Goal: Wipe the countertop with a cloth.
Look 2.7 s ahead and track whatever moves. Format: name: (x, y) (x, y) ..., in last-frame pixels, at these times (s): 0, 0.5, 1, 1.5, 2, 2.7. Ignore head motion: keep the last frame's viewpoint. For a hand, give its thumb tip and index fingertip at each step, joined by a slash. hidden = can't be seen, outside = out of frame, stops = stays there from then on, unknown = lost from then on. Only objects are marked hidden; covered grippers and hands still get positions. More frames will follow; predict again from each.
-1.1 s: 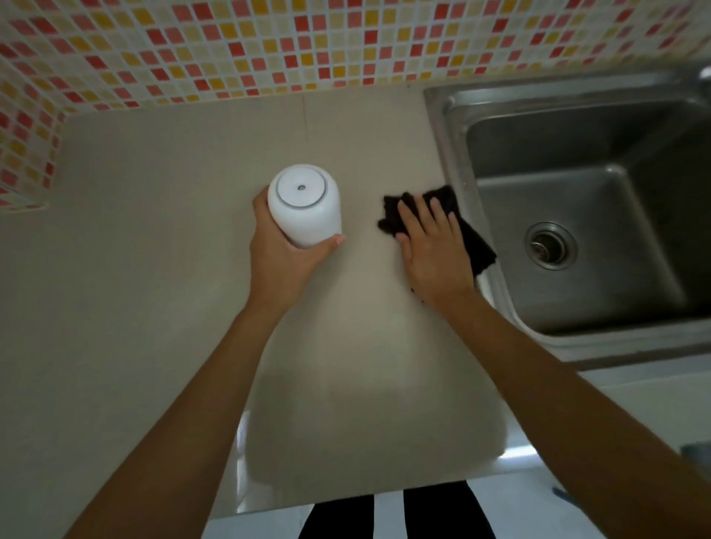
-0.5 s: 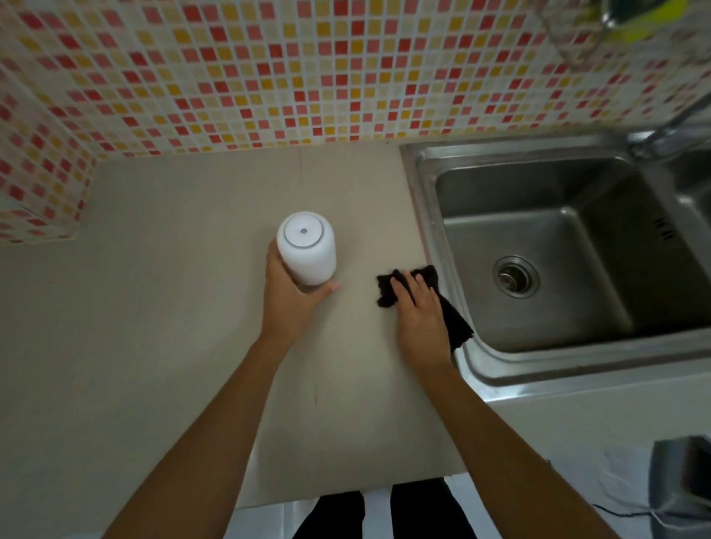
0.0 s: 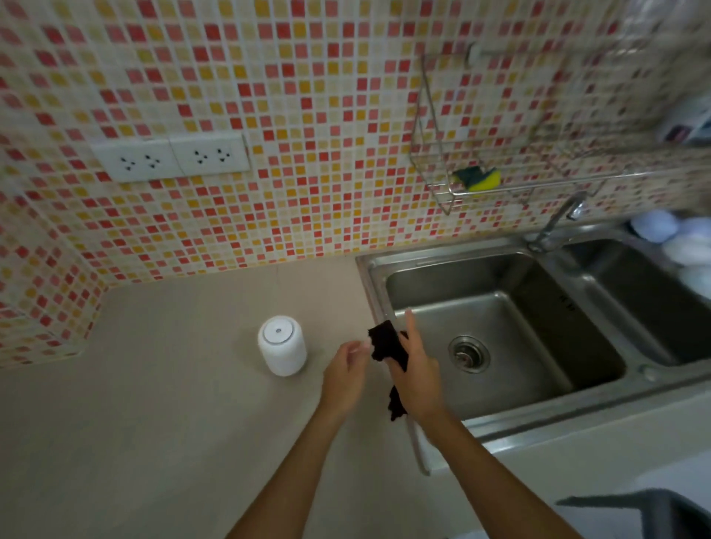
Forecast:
black cloth: (390, 361) (493, 305) (594, 218) (558, 166) (521, 177) (525, 175)
left hand: (368, 343)/(368, 344) (495, 289)/(497, 285) (560, 194)/(573, 171) (530, 130)/(528, 120) (492, 131)/(480, 132) (511, 149)/(466, 138)
right hand: (386, 355)/(411, 309) (509, 291)/(507, 255) (617, 186)/(630, 174) (576, 127)/(589, 119) (528, 152)/(524, 144) (530, 159)/(518, 149)

